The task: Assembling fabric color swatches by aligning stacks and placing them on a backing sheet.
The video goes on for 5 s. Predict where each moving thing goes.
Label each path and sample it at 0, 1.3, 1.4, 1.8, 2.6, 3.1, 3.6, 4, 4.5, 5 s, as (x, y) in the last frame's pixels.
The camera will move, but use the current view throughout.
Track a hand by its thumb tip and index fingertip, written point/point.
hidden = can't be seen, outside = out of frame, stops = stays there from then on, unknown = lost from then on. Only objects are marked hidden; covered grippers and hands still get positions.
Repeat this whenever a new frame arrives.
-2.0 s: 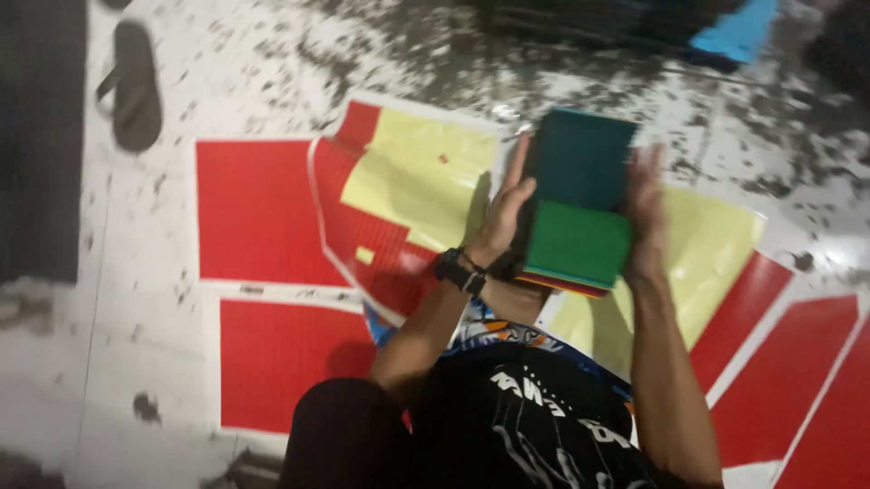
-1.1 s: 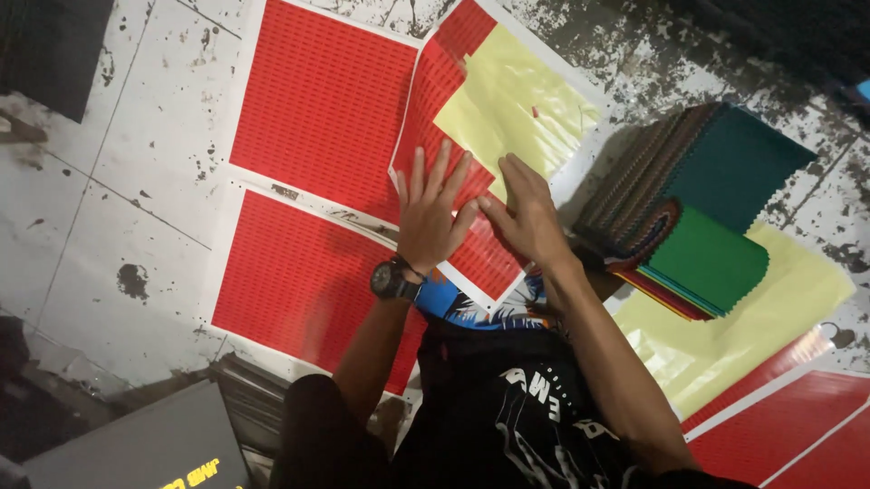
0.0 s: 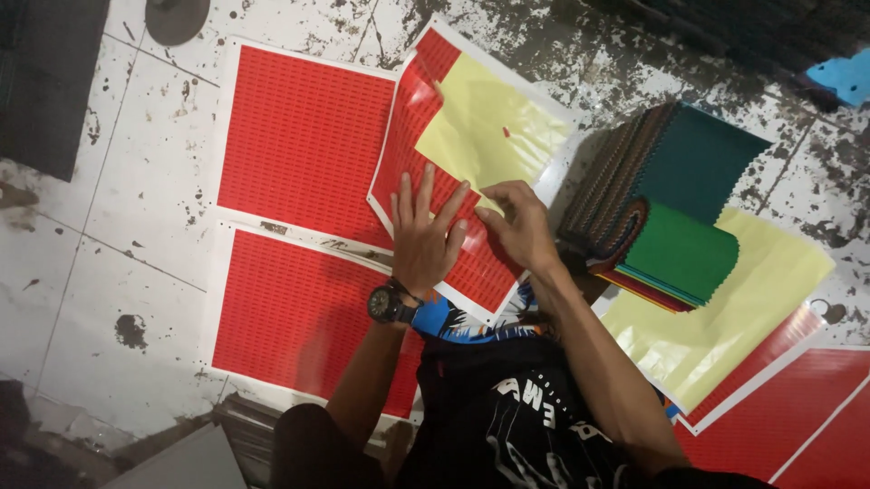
left hand: (463, 218)/(468, 182) (471, 217)/(473, 182) (471, 217)/(473, 182) (476, 217)/(473, 181) (471, 219)/(469, 179) (470, 213)/(469, 177) (464, 195)/(426, 166) (463, 216)/(444, 171) (465, 213)/(444, 180) (465, 216)/(446, 181)

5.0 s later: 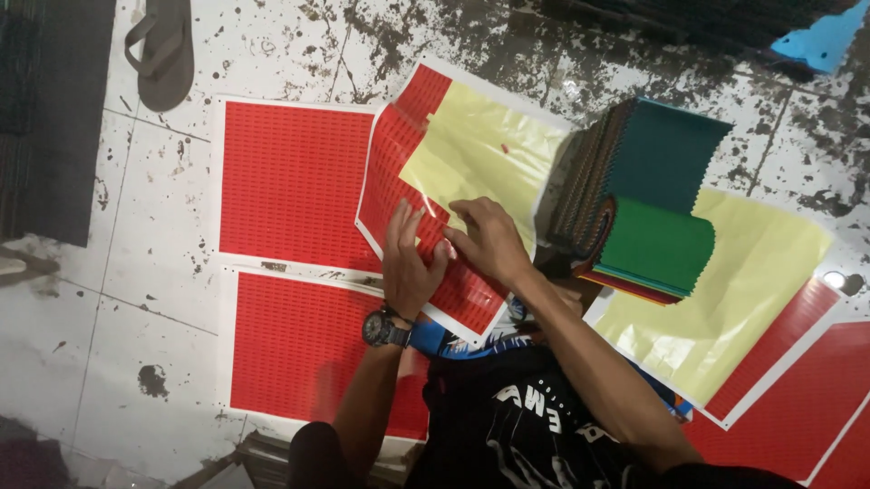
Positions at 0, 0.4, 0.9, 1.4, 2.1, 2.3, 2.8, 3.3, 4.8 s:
left hand: (443, 241)/(420, 210) (446, 238)/(421, 208) (427, 232)/(361, 207) (433, 233)/(390, 199) (431, 236)/(370, 200) (448, 235)/(379, 197) (435, 227)/(398, 186) (389, 204)/(362, 180) (382, 172)/(370, 151)
right hand: (447, 235)/(454, 208) (451, 217)/(452, 214) (458, 214)/(458, 196) (439, 225)/(444, 209) (446, 217)/(448, 214) (447, 219)/(445, 220) (437, 225)/(446, 209) (442, 220)/(447, 210) (415, 239)/(421, 227)

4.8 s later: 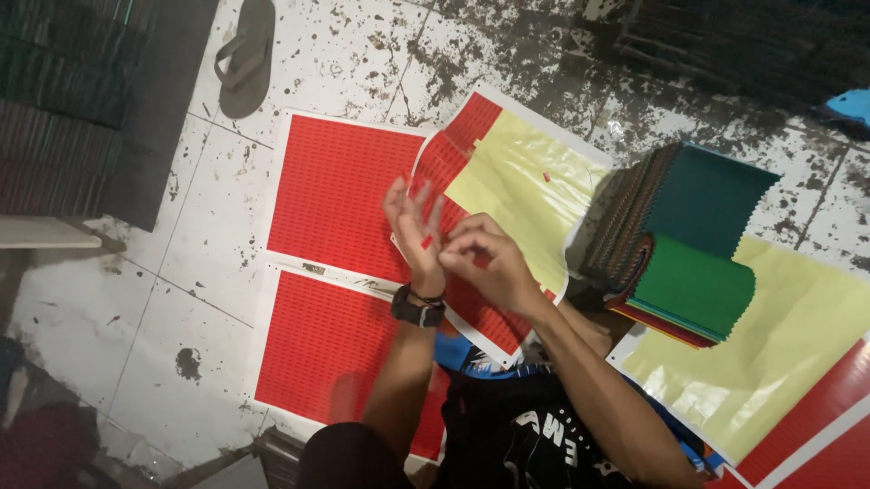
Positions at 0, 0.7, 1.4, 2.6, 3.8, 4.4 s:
stack of colored fabric swatches: (680, 242) (680, 242) (680, 242) (666, 270) (670, 273) (672, 266)
small red sticker: hidden (593, 226) (635, 178) (626, 174) hidden hidden
left hand: (409, 200)/(400, 179) (552, 202)/(587, 222) (613, 205)/(614, 185) (602, 206)/(618, 158) (609, 201)/(617, 176) (618, 203)/(615, 191)
right hand: (438, 264)/(445, 253) (618, 234)/(617, 220) (651, 189)/(642, 188) (645, 173)/(648, 182) (637, 193)/(636, 194) (641, 177)/(639, 179)

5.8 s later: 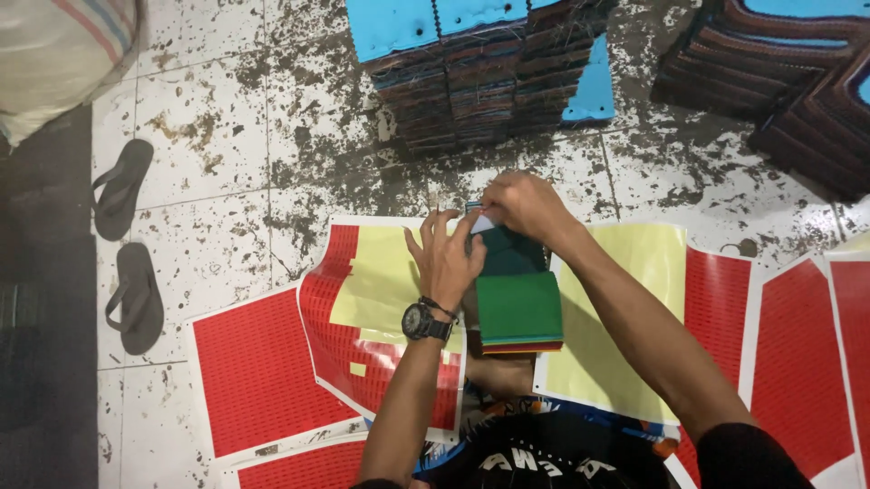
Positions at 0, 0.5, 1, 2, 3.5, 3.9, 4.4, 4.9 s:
left hand: (476, 241)/(476, 214) (451, 244)/(432, 200) (460, 243)/(450, 192) (467, 241)/(472, 220) (457, 233)/(451, 202) (470, 236)/(470, 230) (469, 240)/(473, 222) (461, 235)/(458, 212)
right hand: (489, 214)/(493, 207) (487, 251)/(487, 237) (480, 236)/(478, 231) (486, 221)/(491, 215) (486, 239)/(486, 235) (486, 225)/(482, 224) (484, 221)/(487, 221) (487, 217)/(498, 222)

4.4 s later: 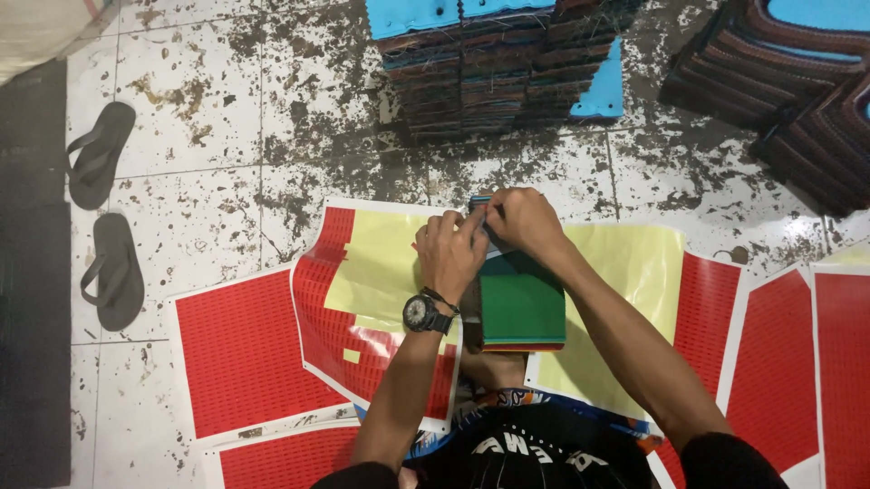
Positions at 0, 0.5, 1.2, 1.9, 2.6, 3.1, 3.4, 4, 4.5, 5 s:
stack of colored fabric swatches: (519, 273) (521, 277) (520, 276) (522, 278) (523, 276) (518, 274) (518, 272) (516, 257) (514, 255) (519, 265)
small red sticker: hidden hidden (476, 240) (483, 211) (482, 209) (482, 208) hidden hidden hidden hidden
small red sticker: hidden hidden hidden hidden hidden hidden hidden (463, 230) (481, 206) (484, 200)
left hand: (477, 231)/(481, 214) (468, 226)/(467, 202) (475, 197)/(477, 184) (482, 231)/(477, 228) (479, 231)/(483, 219) (457, 223)/(460, 211) (449, 222)/(454, 216) (470, 174)/(471, 154) (441, 181)/(432, 165) (474, 216)/(477, 207)
right hand: (491, 214)/(494, 214) (496, 210)/(507, 215) (489, 244)/(485, 243) (495, 214)/(495, 217) (496, 213)/(507, 209) (493, 200)/(503, 207) (499, 207)/(503, 203) (491, 230)/(485, 226) (496, 207)/(496, 211) (497, 201)/(502, 206)

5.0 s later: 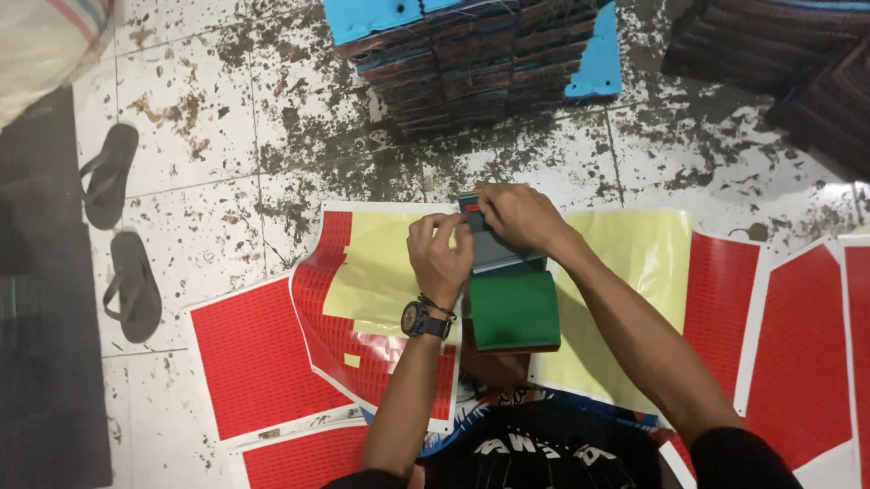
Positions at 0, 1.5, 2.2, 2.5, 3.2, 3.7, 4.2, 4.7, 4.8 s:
left hand: (461, 226)/(463, 217) (455, 237)/(471, 226) (450, 231)/(471, 223) (480, 250)/(488, 233) (454, 223)/(477, 207) (424, 266)/(426, 245) (365, 329)/(341, 312) (371, 326)/(350, 306) (371, 322)/(349, 305)
right hand: (485, 208)/(491, 212) (506, 242)/(494, 214) (502, 238)/(504, 225) (522, 300)/(517, 289) (514, 277)/(505, 264) (507, 270)/(482, 253) (365, 315)/(369, 295) (368, 309)/(372, 304) (364, 312)/(369, 306)

